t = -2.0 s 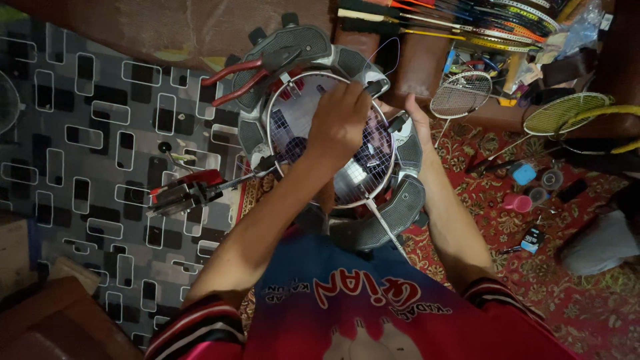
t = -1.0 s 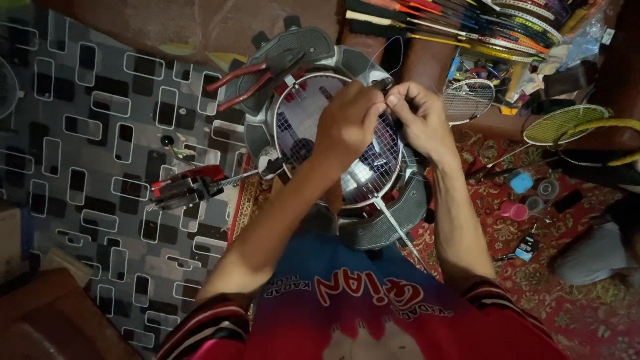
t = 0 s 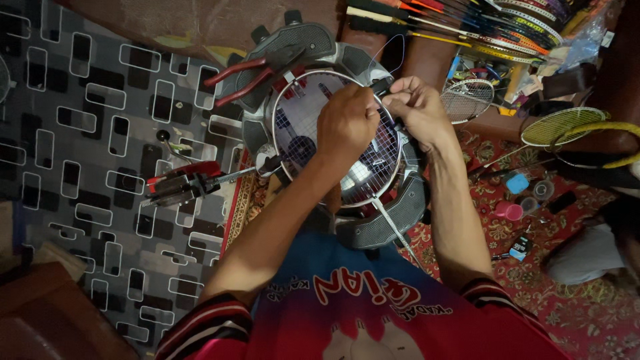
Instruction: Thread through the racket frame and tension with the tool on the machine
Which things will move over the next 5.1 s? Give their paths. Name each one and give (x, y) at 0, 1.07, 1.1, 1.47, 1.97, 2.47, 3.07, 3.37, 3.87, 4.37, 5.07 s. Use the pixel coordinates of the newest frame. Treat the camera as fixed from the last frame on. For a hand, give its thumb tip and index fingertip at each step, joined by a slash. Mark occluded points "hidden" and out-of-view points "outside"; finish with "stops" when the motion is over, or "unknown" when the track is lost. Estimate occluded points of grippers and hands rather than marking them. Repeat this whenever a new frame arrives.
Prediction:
white badminton racket with green grip: (342, 146) (342, 146) (342, 146) (342, 146) (347, 145) (345, 139) (332, 140) (339, 129) stops
grey stringing machine turntable: (337, 139) (337, 139) (337, 139) (337, 139) (341, 139) (335, 141) (327, 151) (338, 140) stops
thin purple racket string: (399, 46) (397, 43) (397, 43) (398, 41) (394, 43) hidden hidden hidden hidden (244, 241) (294, 228)
left hand: (370, 107)/(370, 118) (369, 105)/(367, 114) (370, 106)/(367, 113) (385, 106)/(371, 91) (263, 62)/(249, 88) (244, 142)/(221, 152) (245, 153)/(244, 137) (281, 172)/(284, 174) (274, 221)/(271, 227) (244, 230)/(246, 215) (292, 201)/(291, 204)
right hand: (385, 107)/(392, 94) (383, 106)/(390, 95) (383, 106)/(390, 95) (387, 97)/(383, 97) outside (541, 24)/(476, 54) (246, 273)/(246, 270) (260, 217)/(265, 215) (282, 231)/(294, 229) (279, 237)/(290, 235) (310, 216)/(323, 209)

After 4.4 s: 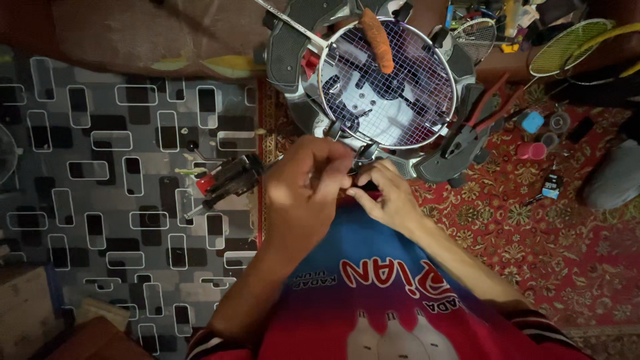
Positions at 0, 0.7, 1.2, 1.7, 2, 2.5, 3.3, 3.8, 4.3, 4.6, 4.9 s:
thin purple racket string: (352, 174) (363, 183) (364, 188) (362, 189) (363, 190) (363, 190) (364, 196) (367, 175) (372, 173) (375, 183) (374, 182)
left hand: (349, 162)/(348, 147) (356, 155)/(357, 158) (352, 162)/(357, 164) (349, 163)/(355, 165) (350, 162)/(355, 163) (349, 162)/(355, 164) (357, 158)/(361, 156) (362, 161)/(364, 151) (369, 163)/(367, 154) (366, 162)/(362, 155) (366, 163)/(362, 156)
right hand: (352, 195)/(362, 191) (375, 169)/(386, 158) (369, 166)/(375, 160) (367, 167)/(374, 159) (368, 168)/(374, 158) (367, 168)/(375, 159) (367, 168)/(375, 156) (367, 174)/(373, 156) (375, 175)/(375, 159) (382, 145)/(382, 146) (375, 143)/(377, 144)

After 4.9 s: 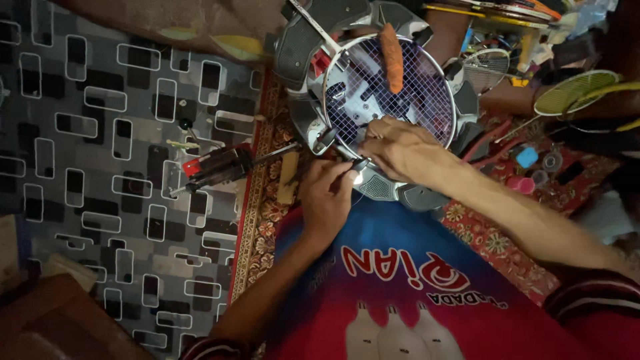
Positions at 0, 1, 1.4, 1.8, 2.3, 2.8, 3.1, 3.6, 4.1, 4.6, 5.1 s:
thin purple racket string: (360, 198) (364, 171) (365, 169) (365, 168) (366, 166) (366, 167) (365, 164) (372, 153) (381, 144) (363, 195) (362, 194)
left hand: (356, 177)/(353, 170) (364, 178)/(363, 170) (363, 178)/(366, 168) (359, 177)/(360, 168) (368, 179)/(363, 167) (369, 180)/(363, 170) (361, 172)/(355, 159) (366, 163)/(364, 149) (372, 111)/(377, 119) (361, 123)/(363, 126) (361, 141)/(362, 151)
right hand: (368, 160)/(370, 161) (374, 159)/(378, 160) (375, 160)/(380, 156) (375, 156)/(378, 157) (375, 154)/(379, 151) (377, 159)/(384, 160) (376, 158)/(381, 156) (391, 147)/(394, 140) (390, 141)/(383, 149) (386, 151)/(374, 145) (372, 146)/(367, 139)

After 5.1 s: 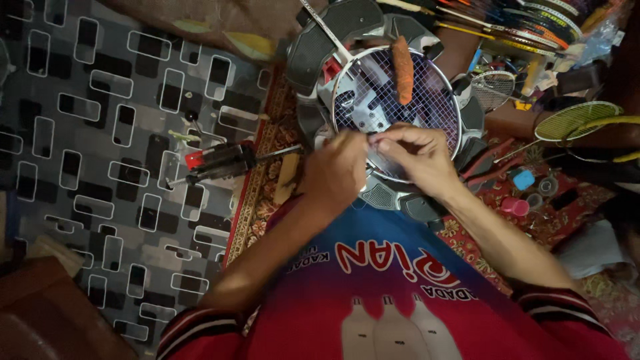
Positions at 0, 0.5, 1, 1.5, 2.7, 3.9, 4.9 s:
thin purple racket string: (362, 200) (359, 199) (375, 155) (378, 150) (374, 156) (378, 159) (404, 191)
left hand: (365, 148)/(366, 158) (372, 143)/(366, 159) (369, 157)/(369, 154) (372, 154)/(373, 152) (373, 161)/(371, 151) (368, 166)/(373, 151) (396, 192)/(403, 199)
right hand: (376, 154)/(371, 147) (369, 164)/(370, 164) (374, 156)/(369, 161) (379, 155)/(384, 141) (369, 157)/(365, 159) (380, 165)/(370, 166) (407, 197)/(404, 200)

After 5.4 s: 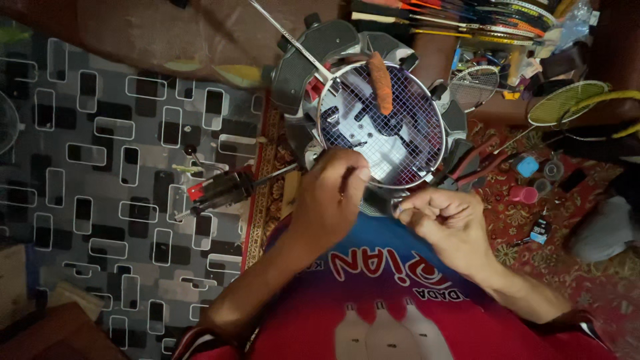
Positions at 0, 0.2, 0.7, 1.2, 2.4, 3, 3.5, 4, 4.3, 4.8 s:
white badminton racket with green grip: (377, 119) (378, 121) (373, 120) (383, 126) (382, 129) (382, 129) (382, 129) (382, 131) (384, 132) (385, 136)
grey stringing machine turntable: (375, 125) (377, 127) (372, 127) (379, 137) (373, 131) (373, 131) (373, 131) (372, 132) (374, 134) (376, 140)
orange-handled awl: (381, 83) (381, 83) (381, 83) (381, 83) (381, 83) (381, 83) (380, 220) (362, 244) (365, 289) (347, 241)
thin purple racket string: (388, 200) (393, 213) hidden hidden (381, 201) (370, 199) (375, 197) (372, 208) (370, 225) (373, 224)
left hand: (363, 172)/(365, 171) (367, 189)/(363, 177) (306, 192)/(317, 174) (363, 148)/(338, 121) (384, 212)/(368, 200) (369, 206)/(360, 198) (371, 201)/(374, 191) (359, 221)/(370, 217) (359, 260)/(378, 272) (342, 250)/(352, 239)
right hand: (407, 218)/(400, 213) (413, 238)/(410, 231) (561, 203)/(551, 214) (505, 197)/(500, 193) (385, 207)/(395, 205) (379, 210)/(388, 204) (384, 207)/(388, 206) (383, 203)/(384, 200) (392, 206)/(375, 198) (377, 242)/(389, 244)

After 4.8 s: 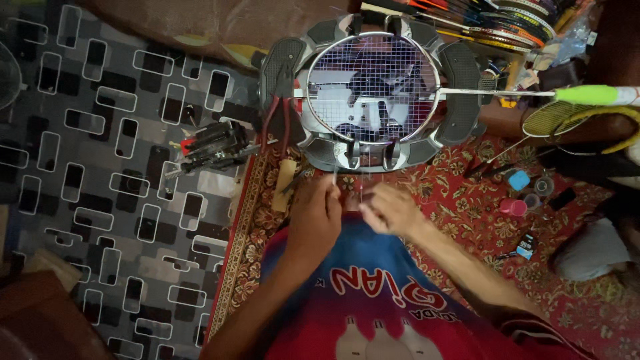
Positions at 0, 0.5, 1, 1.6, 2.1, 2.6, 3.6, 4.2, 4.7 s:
white badminton racket with green grip: (380, 88) (379, 86) (375, 85) (373, 86) (373, 86) (377, 86) (398, 134) (396, 148) (366, 103)
grey stringing machine turntable: (371, 92) (370, 92) (369, 93) (369, 96) (369, 96) (370, 96) (393, 132) (393, 134) (363, 100)
red-handled pliers: (277, 114) (277, 114) (277, 114) (277, 114) (277, 114) (311, 163) (262, 11) outside hidden
thin purple racket string: (361, 186) (393, 178) (413, 156) (297, 26) (297, 26) (297, 26) (297, 26) (297, 26) hidden
left hand: (328, 200)/(339, 191) (300, 147)/(293, 140) (288, 83)/(293, 93) (279, 119)/(262, 124) (255, 102)/(249, 79) (313, 193)/(330, 167) (271, 59)/(259, 61) outside outside
right hand: (364, 211)/(376, 216) (391, 200)/(397, 214) (419, 171)/(421, 187) (415, 155)/(434, 166) (412, 156)/(429, 167) (387, 171)/(401, 184) (368, 213)/(388, 222) (366, 214)/(389, 227) (323, 176)/(338, 184)

